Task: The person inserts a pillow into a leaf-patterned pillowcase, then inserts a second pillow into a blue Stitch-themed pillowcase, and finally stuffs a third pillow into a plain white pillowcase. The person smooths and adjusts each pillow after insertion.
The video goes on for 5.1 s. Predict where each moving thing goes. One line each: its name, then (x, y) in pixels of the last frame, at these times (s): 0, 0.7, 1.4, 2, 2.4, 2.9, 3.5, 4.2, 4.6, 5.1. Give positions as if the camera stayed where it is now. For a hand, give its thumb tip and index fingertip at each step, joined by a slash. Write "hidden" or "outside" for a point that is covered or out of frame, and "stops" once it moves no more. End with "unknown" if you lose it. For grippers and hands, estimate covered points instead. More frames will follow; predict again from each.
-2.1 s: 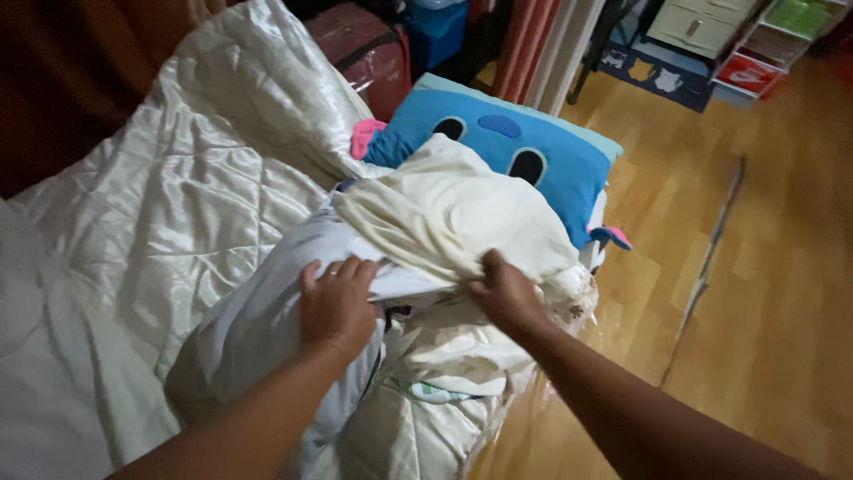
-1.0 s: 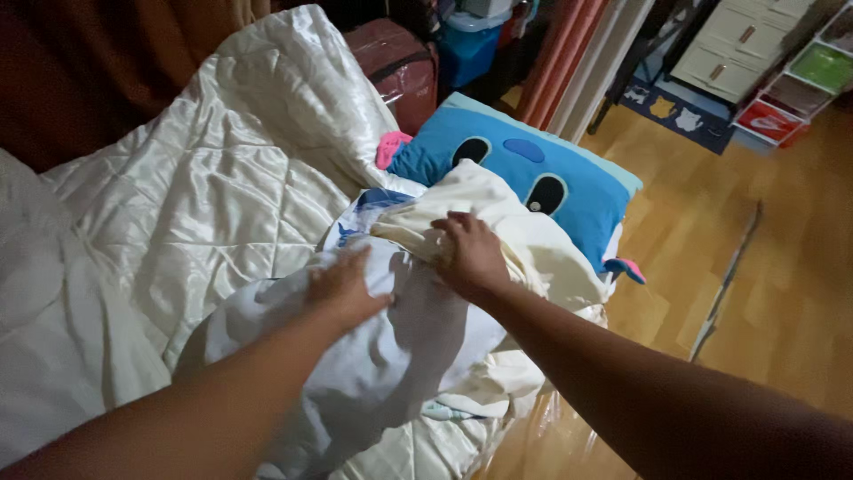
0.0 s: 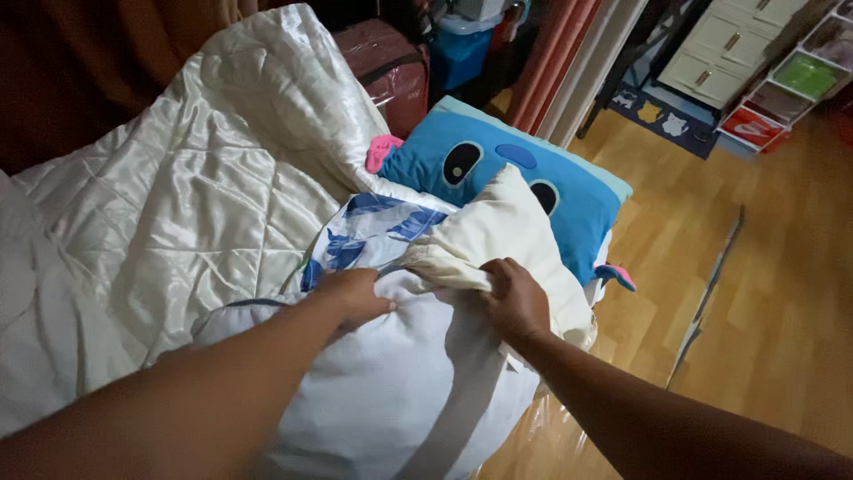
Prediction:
white pillow with navy trim: (393, 373) (390, 385) (333, 348) (314, 340) (324, 323) (315, 287) (287, 331) (291, 343) (303, 348) (305, 336)
cream pillowcase: (507, 247) (511, 243) (545, 309) (526, 314) (511, 319) (516, 312) (528, 286) stops
large clump of white stuffing: hidden hidden (500, 272) (500, 272) (500, 272) (500, 272) (456, 279) (470, 303) (456, 300) (459, 279)
left hand: (395, 304)/(381, 283) (408, 304)/(404, 302) (211, 272)/(202, 257) (191, 289)/(190, 284) (364, 241)/(355, 223) (414, 256)/(416, 244) (390, 297)/(381, 285) (416, 239)/(404, 239) (387, 261)/(383, 232) (395, 301)/(397, 292)
right hand: (480, 293)/(481, 268) (484, 232)/(488, 217) (578, 236)/(600, 236) (565, 246)/(584, 250) (547, 254)/(564, 251) (527, 256)/(533, 229) (402, 266)/(410, 239) (383, 310)/(373, 296) (413, 270)/(409, 265) (464, 303)/(496, 241)

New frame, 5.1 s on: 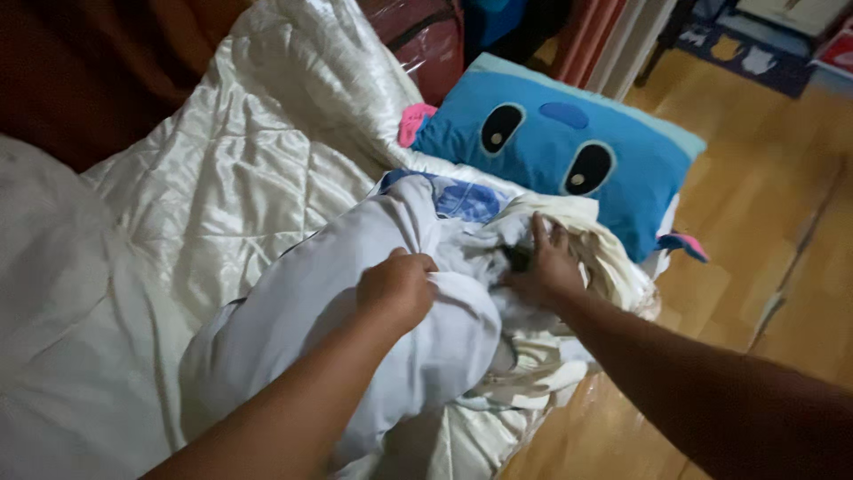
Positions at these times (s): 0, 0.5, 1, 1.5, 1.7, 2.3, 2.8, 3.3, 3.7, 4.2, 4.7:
cream pillowcase: (580, 273) (568, 265) (561, 314) (571, 278) (576, 285) (544, 253) (508, 276) (516, 268) (542, 316) (538, 307) (555, 317)
large clump of white stuffing: (490, 264) (489, 278) (498, 271) (499, 274) (501, 275) (489, 253) (433, 199) (446, 227) (484, 229) (479, 219) (489, 233)
left hand: (427, 284)/(430, 275) (440, 274)/(428, 263) (423, 256)/(427, 238) (429, 262)/(428, 240) (427, 265)/(426, 243) (434, 254)/(432, 222) (466, 249)/(460, 199) (429, 258)/(431, 238) (433, 272)/(437, 253) (475, 235)/(457, 195) (481, 253)/(486, 225)
right hand: (503, 283)/(537, 217) (516, 284)/(514, 251) (522, 236)/(514, 233) (539, 301)/(555, 260) (540, 323)/(552, 289) (504, 242)/(490, 246) (428, 270)/(417, 267) (429, 263)/(420, 270) (517, 217)/(523, 206) (490, 227)/(513, 213) (516, 257)/(511, 241)

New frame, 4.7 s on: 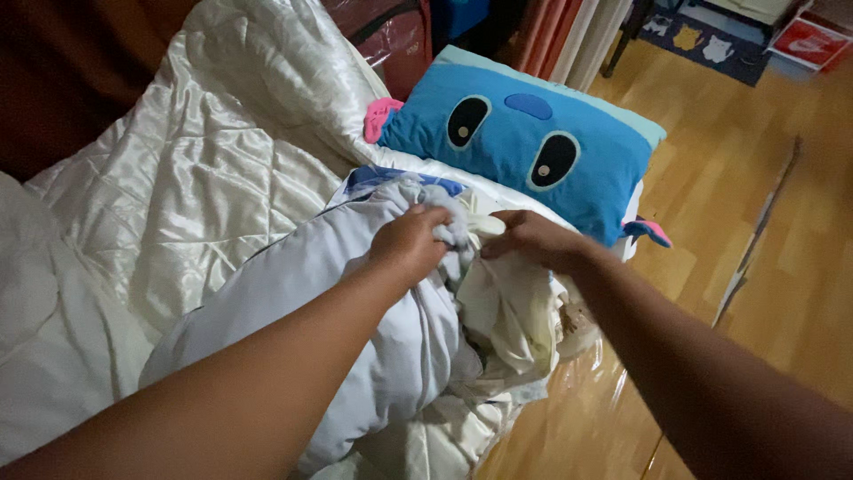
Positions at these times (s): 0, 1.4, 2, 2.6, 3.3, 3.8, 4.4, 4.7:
white pillow with navy trim: (313, 327) (304, 338) (294, 343) (326, 352) (334, 339) (334, 326) (349, 318) (343, 322)
cream pillowcase: (509, 307) (535, 293) stops
large clump of white stuffing: (446, 227) (402, 225) (418, 235) hidden hidden (441, 244) stops
small clump of white stuffing: hidden hidden (536, 277) (536, 277) (536, 277) (521, 277) (557, 271) (566, 192)
left hand: (444, 248)/(449, 219) (372, 226)/(363, 204) (378, 215)/(378, 176) (355, 176)/(368, 142) (434, 225)/(440, 196) (404, 255)/(412, 221) (393, 246)/(396, 209) (399, 239)/(393, 197)
right hand: (478, 249)/(475, 234) (431, 192)/(438, 178) (407, 242)/(390, 247) (364, 248)/(348, 255) (396, 282)/(381, 277) (519, 260)/(540, 252) (585, 280)/(562, 262) (600, 214)/(578, 188)

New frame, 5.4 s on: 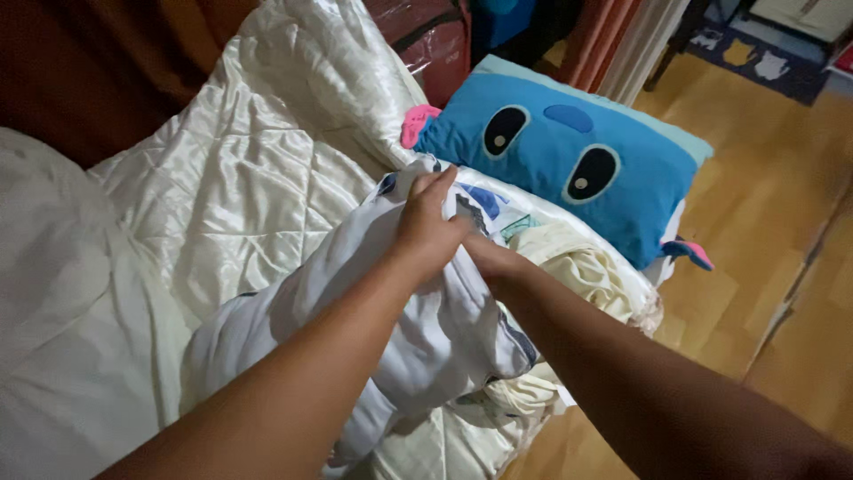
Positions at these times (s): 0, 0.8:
white pillow with navy trim: (373, 320) (395, 312)
left hand: (459, 213)/(452, 166) (442, 244)/(438, 198)
right hand: (438, 245)/(417, 234) (518, 327)/(521, 318)

